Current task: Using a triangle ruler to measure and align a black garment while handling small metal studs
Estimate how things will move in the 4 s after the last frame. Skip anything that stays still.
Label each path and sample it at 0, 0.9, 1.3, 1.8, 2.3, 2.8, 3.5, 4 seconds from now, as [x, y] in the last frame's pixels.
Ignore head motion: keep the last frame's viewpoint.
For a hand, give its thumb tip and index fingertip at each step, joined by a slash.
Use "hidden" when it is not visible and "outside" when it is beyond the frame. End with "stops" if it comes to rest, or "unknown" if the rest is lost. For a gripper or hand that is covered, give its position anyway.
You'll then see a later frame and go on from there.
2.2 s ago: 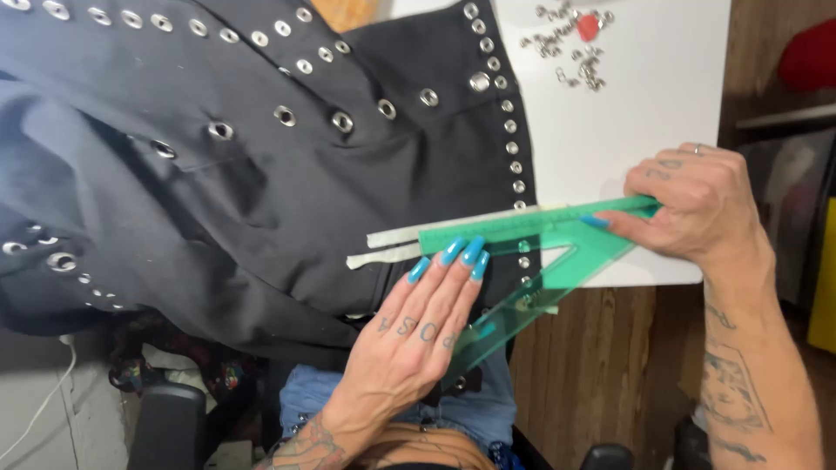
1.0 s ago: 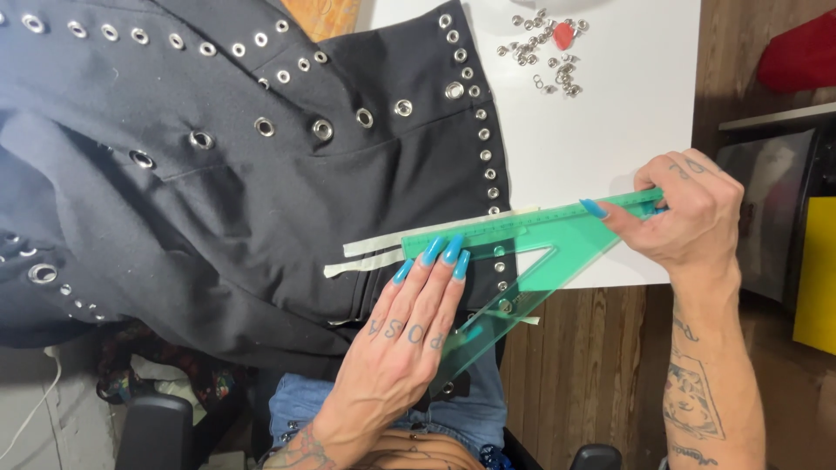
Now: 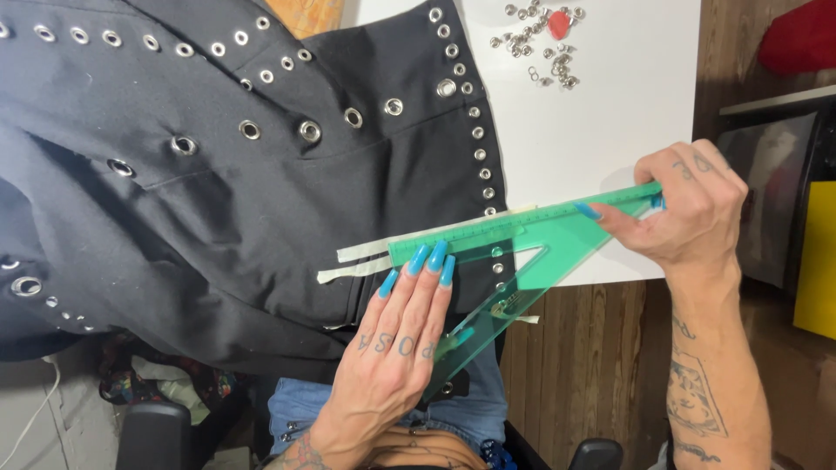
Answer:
green transparent triangle ruler: [494, 277] [491, 289] [484, 302] [479, 307] [478, 302] [481, 302] stops
small red tailor's chalk: [559, 23] [559, 23] [559, 23] [549, 51] [547, 53] [549, 53] [546, 48] [600, 67]
left hand: [433, 327]/[448, 283] [423, 350]/[444, 293] [418, 356]/[440, 301] stops
right hand: [587, 207]/[647, 192] [636, 83]/[648, 51] [581, 36]/[577, 0] [566, 62]/[573, 34] [604, 50]/[604, 39] [572, 62]/[562, 23] [552, 59]/[559, 17] [613, 84]/[625, 48]

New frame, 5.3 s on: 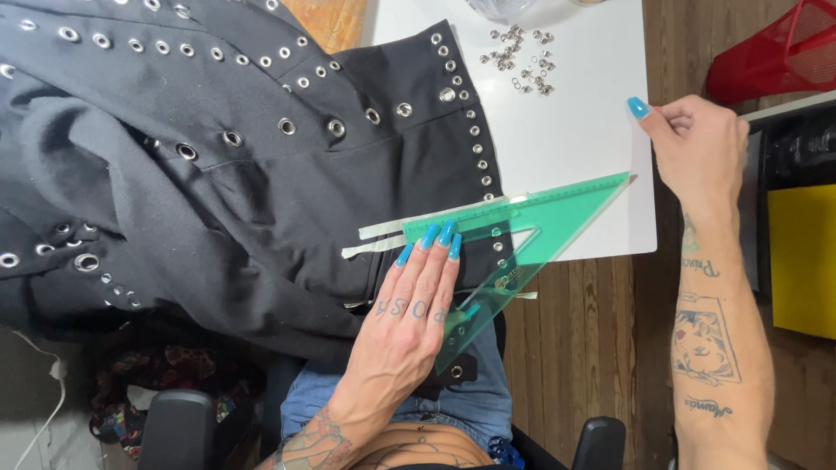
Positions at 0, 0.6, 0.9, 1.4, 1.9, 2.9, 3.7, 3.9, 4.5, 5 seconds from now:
green transparent triangle ruler: [491, 258] [491, 242] [488, 240] [486, 241] [487, 241] [494, 239] [505, 243] [509, 246] [496, 240] [494, 242]
small red tailor's chalk: hidden [631, 114] [588, 131] [580, 145] [571, 149] [510, 154] [504, 163] hidden hidden hidden
left hand: [436, 307]/[453, 260] [441, 291]/[455, 252] [439, 287]/[456, 247] [439, 290]/[455, 247] [441, 288]/[456, 248] [444, 287]/[462, 245] [448, 291]/[464, 249] [450, 294]/[465, 251] [445, 289]/[459, 247] [446, 292]/[459, 246]
right hand: [637, 105]/[652, 118] [609, 111]/[622, 91] [579, 136]/[585, 120] [568, 152]/[568, 159] [568, 145]/[597, 161] [517, 144]/[545, 171] [510, 152]/[548, 170] [498, 175]/[530, 189] [484, 180]/[521, 190] [479, 179]/[518, 190]

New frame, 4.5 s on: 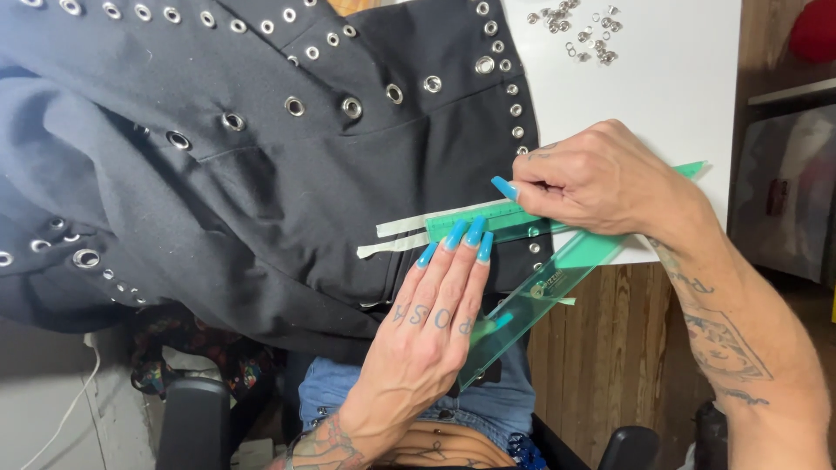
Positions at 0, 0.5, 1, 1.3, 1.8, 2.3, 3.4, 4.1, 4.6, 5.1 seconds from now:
small red tailor's chalk: hidden hidden hidden hidden [521, 185] [520, 170] [640, 199] [621, 208] stops
left hand: [467, 312]/[485, 261] [468, 314]/[486, 260] [465, 317]/[483, 265] [466, 319]/[482, 265] [464, 320]/[482, 265] [462, 320]/[481, 267] [470, 316]/[487, 268] [479, 301]/[497, 252] stops
right hand: [520, 176]/[564, 192] [514, 175]/[561, 192] [516, 180]/[557, 193] [513, 180]/[562, 194] [524, 173]/[575, 190] [524, 167]/[559, 189] [660, 218]/[642, 177] [638, 225]/[618, 188] [632, 218]/[610, 189] [634, 213]/[613, 190]

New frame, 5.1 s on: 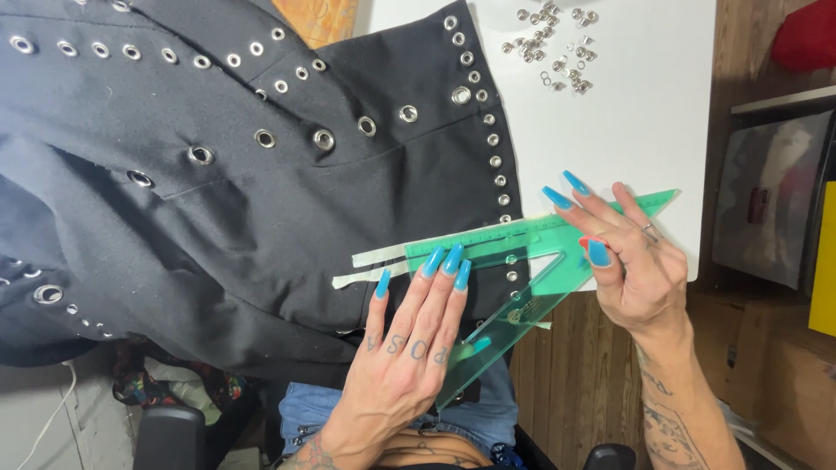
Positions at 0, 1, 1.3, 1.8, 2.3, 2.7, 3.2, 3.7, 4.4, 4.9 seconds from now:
green transparent triangle ruler: [508, 281] [500, 297] [488, 301] [485, 300] [485, 301] [485, 305] [483, 307] stops
left hand: [445, 333]/[464, 282] [438, 351]/[459, 295] [437, 356]/[453, 300] [438, 357]/[450, 299] [437, 356]/[452, 298] [434, 357]/[450, 302] stops
right hand: [600, 251]/[581, 224] [499, 248]/[514, 245] [469, 233]/[502, 239] [474, 227]/[506, 234] [474, 222]/[513, 229] [465, 228]/[517, 230] [446, 230]/[500, 229] [441, 231]/[490, 231] [445, 229]/[493, 228] [443, 232]/[482, 234]

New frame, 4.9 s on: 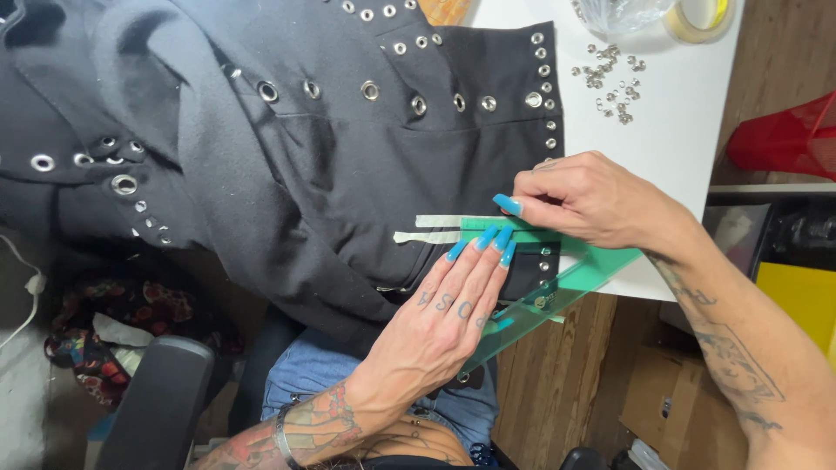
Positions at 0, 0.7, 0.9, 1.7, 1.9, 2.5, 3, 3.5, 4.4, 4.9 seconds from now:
green transparent triangle ruler: [536, 273] [534, 270] [535, 271] [534, 272] [533, 271] [537, 276] [535, 275] [536, 275] [539, 271] [610, 321]
small red tailor's chalk: hidden [503, 198] [507, 194] hidden hidden hidden hidden hidden [743, 214] [679, 297]
left hand: [481, 312]/[504, 266] [477, 314]/[503, 264] [478, 316]/[505, 266] [477, 318]/[505, 268] [478, 316]/[503, 266] [475, 320]/[505, 271] [479, 320]/[505, 268] [480, 322]/[505, 269] [479, 310]/[504, 266] [536, 376]/[567, 336]
right hand: [513, 204]/[542, 214] [508, 190]/[547, 203] [511, 187]/[557, 197] [491, 213]/[523, 212] [488, 216]/[521, 215] [496, 213]/[524, 212] [481, 214]/[507, 214] [474, 213]/[510, 208] [763, 222]/[727, 230] [813, 286]/[789, 270]

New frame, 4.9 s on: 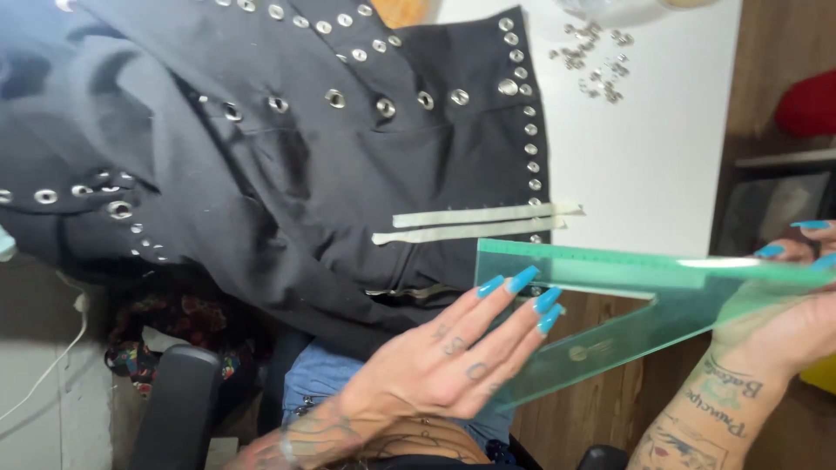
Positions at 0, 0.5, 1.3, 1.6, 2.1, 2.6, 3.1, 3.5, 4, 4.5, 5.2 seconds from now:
green transparent triangle ruler: [607, 309] [507, 348] [470, 262] [466, 259] [470, 258] [474, 257] [472, 259] [487, 253] [469, 257] stops
small red tailor's chalk: [692, 280] [644, 353] [527, 378] [521, 381] [521, 382] [529, 380] [527, 380] [609, 305] [529, 204] [527, 196] hidden
left hand: [511, 368]/[547, 325] [467, 355]/[501, 338] [519, 316]/[511, 226] [528, 304]/[512, 219] [535, 301]/[523, 214] [538, 295]/[522, 214] [538, 294]/[522, 215] [531, 296]/[521, 212] [513, 306]/[505, 213] [513, 308]/[503, 217] [515, 309]/[504, 221]
right hand: outside/[821, 243] [657, 361]/[627, 362] [544, 378]/[517, 383] [538, 380]/[515, 401] [536, 381]/[517, 377] [541, 372]/[522, 396] [541, 377]/[519, 388] [622, 313]/[615, 341] [543, 203]/[564, 236] [548, 196]/[563, 228] [545, 197]/[561, 229]

